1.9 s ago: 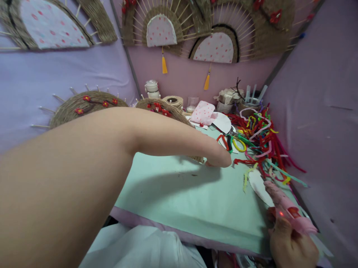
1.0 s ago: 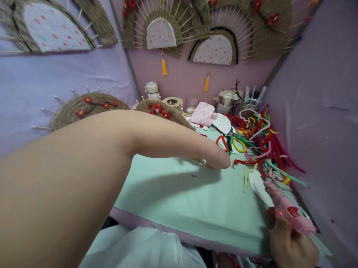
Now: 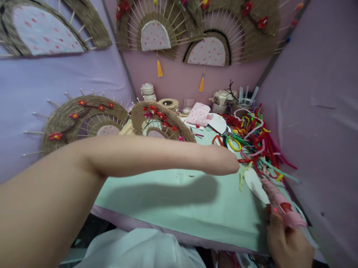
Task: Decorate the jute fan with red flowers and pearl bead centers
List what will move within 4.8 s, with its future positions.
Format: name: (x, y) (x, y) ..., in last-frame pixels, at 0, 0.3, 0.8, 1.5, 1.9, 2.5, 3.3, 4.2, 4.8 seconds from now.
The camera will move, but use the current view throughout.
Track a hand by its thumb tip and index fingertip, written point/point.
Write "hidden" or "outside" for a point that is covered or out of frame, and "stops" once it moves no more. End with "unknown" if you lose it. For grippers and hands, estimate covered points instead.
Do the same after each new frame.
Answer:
pink hot glue gun: (282, 205) (264, 198) (253, 197) stops
left hand: (220, 171)/(219, 177) (199, 195)/(200, 199) (191, 187)/(190, 189) (186, 170)/(189, 168) (187, 170)/(189, 166) (187, 169)/(190, 165) (171, 157)/(178, 155) (172, 156)/(181, 154) (173, 157)/(180, 153)
right hand: (273, 210)/(268, 214) (262, 202)/(273, 201) (229, 178)/(231, 177) (205, 164)/(207, 166) stops

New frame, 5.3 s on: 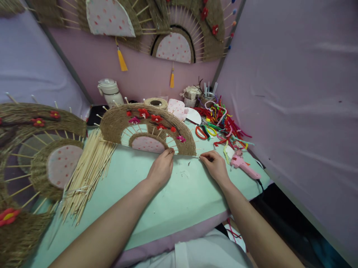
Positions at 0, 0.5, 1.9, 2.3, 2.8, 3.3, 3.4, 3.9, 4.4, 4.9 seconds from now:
left hand: (171, 159)/(176, 153) (171, 159)/(176, 153) (171, 159)/(177, 153) (171, 159)/(176, 153) (170, 159)/(176, 153) (170, 160)/(176, 153) (170, 159)/(176, 153) (170, 160)/(176, 154) (164, 155)/(166, 158) (136, 147)/(135, 142)
right hand: (200, 154)/(202, 157) (199, 154)/(201, 156) (199, 154)/(201, 156) (199, 154)/(201, 156) (199, 154)/(201, 156) (199, 154)/(201, 156) (199, 154)/(201, 156) (199, 156)/(205, 154) (204, 155)/(206, 156) (157, 163)/(159, 159)

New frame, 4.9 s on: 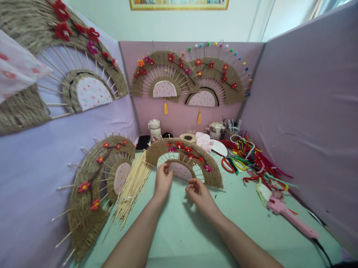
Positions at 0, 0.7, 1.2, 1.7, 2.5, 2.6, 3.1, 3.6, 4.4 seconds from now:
jute fan with red and magenta flowers: (182, 161) (183, 160) (182, 161) (184, 162) (194, 165) stops
left hand: (170, 170)/(169, 165) (163, 168)/(161, 160) (166, 162)/(166, 161) (168, 163)/(169, 164) (181, 169)/(180, 173) (181, 170)/(180, 173) (181, 170)/(179, 173) (185, 178)/(180, 177) (185, 178)/(182, 180)
right hand: (188, 187)/(189, 183) (190, 187)/(194, 175) (188, 180)/(191, 171) (193, 177)/(193, 175) (206, 174)/(204, 175) (205, 174)/(204, 175) (200, 180)/(205, 172) (200, 180)/(203, 172) (199, 176)/(199, 177)

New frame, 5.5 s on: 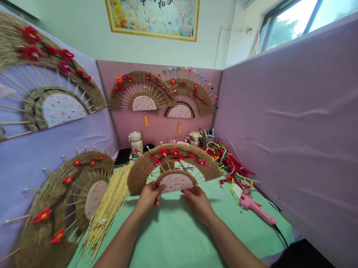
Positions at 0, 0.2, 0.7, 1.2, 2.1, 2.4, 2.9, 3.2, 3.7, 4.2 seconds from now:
jute fan with red and magenta flowers: (175, 168) (179, 167) (186, 150) (190, 123) (188, 112) (190, 113) (188, 116) (193, 113) (192, 115) (189, 116)
spool of jute twine: (166, 150) (166, 150) (166, 150) (166, 150) (165, 160) (165, 163) (147, 154) (150, 145) (157, 154) (160, 165)
left hand: (167, 184)/(160, 189) (169, 185)/(163, 191) (162, 186)/(164, 184) (159, 179)/(157, 175) unknown
right hand: (184, 188)/(185, 184) (185, 188)/(187, 184) (191, 170)/(193, 168) (195, 142)/(194, 142) (194, 129)/(191, 128) (194, 131)/(192, 130) (191, 132)/(190, 132) (193, 131)/(194, 132) (192, 132)/(195, 134) (191, 134)/(190, 134)

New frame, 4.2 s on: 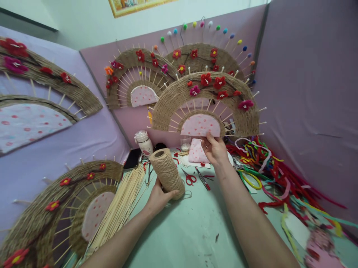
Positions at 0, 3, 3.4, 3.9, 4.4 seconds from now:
jute fan with red and magenta flowers: (204, 105) (202, 112) (181, 115) (179, 116) (170, 115)
spool of jute twine: (168, 174) (168, 184) stops
left hand: (177, 191)/(167, 175) (182, 142)/(185, 143) (179, 150)/(181, 147) (171, 134)/(169, 138) (164, 132)/(161, 134)
right hand: (208, 131)/(207, 131) (210, 131)/(208, 130) (190, 130)/(187, 130) (188, 130)/(186, 130) unknown

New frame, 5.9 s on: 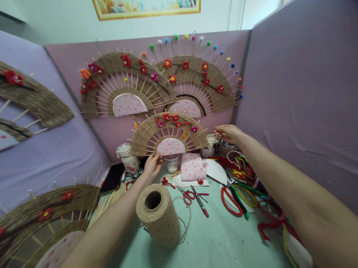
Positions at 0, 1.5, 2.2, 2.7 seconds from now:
left hand: (161, 151)/(158, 154) (166, 154)/(163, 152) (163, 150)/(160, 151) (157, 164)/(155, 158)
right hand: (214, 125)/(213, 127) (197, 131)/(198, 130) (198, 130)/(200, 126) (205, 134)/(207, 132)

